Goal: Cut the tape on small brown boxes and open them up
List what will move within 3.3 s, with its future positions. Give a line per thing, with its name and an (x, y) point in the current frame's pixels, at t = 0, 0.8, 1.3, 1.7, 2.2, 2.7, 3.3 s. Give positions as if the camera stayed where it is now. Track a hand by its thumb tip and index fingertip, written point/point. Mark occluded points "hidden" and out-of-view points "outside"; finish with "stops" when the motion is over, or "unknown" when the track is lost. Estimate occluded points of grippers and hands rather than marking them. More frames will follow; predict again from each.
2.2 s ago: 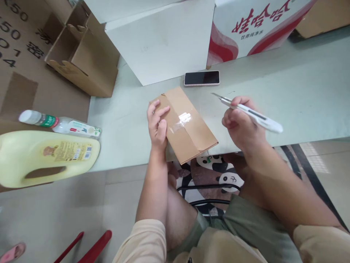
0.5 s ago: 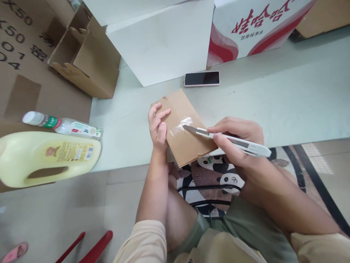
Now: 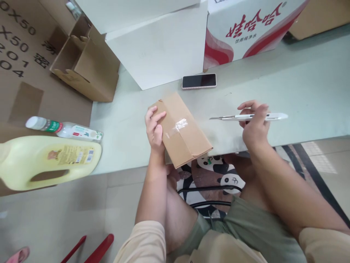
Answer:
white utility knife: (250, 117) (214, 131) (212, 132) (224, 130) (230, 111) (232, 108) (232, 108)
small brown cardboard box: (181, 129) (184, 128) (185, 129) (186, 130) (178, 126) (192, 117) (187, 106)
left hand: (159, 126)/(165, 114) (165, 125)/(165, 111) (165, 125)/(166, 111) (163, 126)/(165, 111) (153, 125)/(154, 110) (158, 117)/(166, 118) (159, 118)/(155, 114)
right hand: (259, 102)/(237, 112) (219, 128)/(209, 125) (212, 124)/(203, 129) (229, 116)/(222, 125) (219, 124)/(224, 110) (221, 117)/(220, 127) (216, 127)/(213, 112)

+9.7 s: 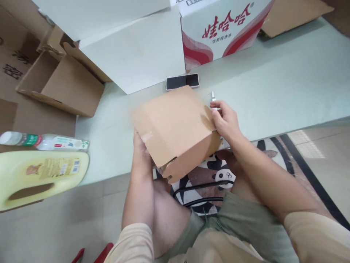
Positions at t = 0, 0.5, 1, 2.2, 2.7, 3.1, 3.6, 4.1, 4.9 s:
small brown cardboard box: (177, 131) (178, 110) (191, 113) hidden (282, 18) stops
small brown cardboard box: (62, 84) (62, 84) (62, 84) (62, 84) (62, 84) (62, 84) (62, 84) (62, 84) (71, 92)
left hand: (144, 121)/(150, 123) (141, 125)/(138, 124) (159, 140)/(163, 128) (134, 123)/(140, 123) (141, 119)/(146, 120) (134, 123)/(140, 125) (109, 132)/(114, 136) (97, 144)/(94, 153) (91, 146)/(91, 155)

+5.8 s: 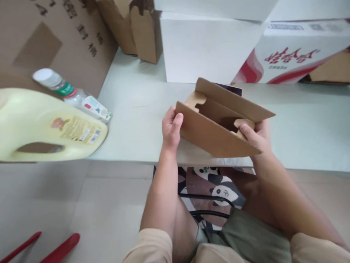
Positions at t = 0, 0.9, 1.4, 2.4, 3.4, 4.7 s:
white utility knife: (254, 124) (254, 124) (254, 124) (254, 124) (254, 124) outside
small brown cardboard box: (219, 123) (209, 128) (210, 129) (219, 94) (201, 127) (208, 127)
left hand: (182, 111)/(187, 109) (189, 108)/(191, 103) (183, 113)/(194, 107) (195, 107)/(197, 121) (202, 116)/(198, 101) (203, 117)/(197, 102)
right hand: (238, 124)/(246, 112) (260, 135)/(248, 131) (253, 136)/(245, 121) (256, 143)/(249, 113) (260, 129)/(242, 120) (312, 150)/(289, 154)

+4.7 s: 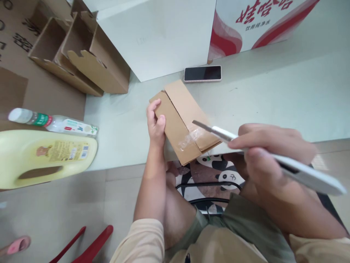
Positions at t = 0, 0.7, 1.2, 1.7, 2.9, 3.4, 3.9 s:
white utility knife: (268, 156) (224, 160) (244, 170) (241, 104) stops
small brown cardboard box: (185, 121) (189, 118) (190, 117) (189, 116) (174, 116) (175, 103) (190, 105)
right hand: (245, 144)/(228, 150) (212, 154)/(208, 159) (228, 161)/(223, 161) (227, 116)/(231, 99) (211, 128)/(202, 121) (215, 123)/(207, 110) (225, 116)/(221, 101)

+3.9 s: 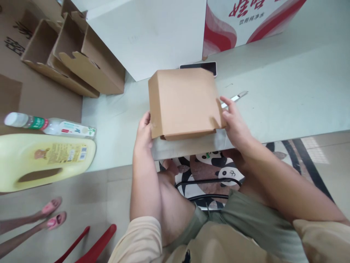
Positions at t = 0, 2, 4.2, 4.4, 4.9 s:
small brown cardboard box: (185, 103) (184, 119) (205, 141) (206, 141) (195, 133)
right hand: (220, 113)/(216, 98) (229, 104)/(229, 99) (229, 107)/(225, 107) (241, 88)/(229, 106) (225, 109)/(226, 107)

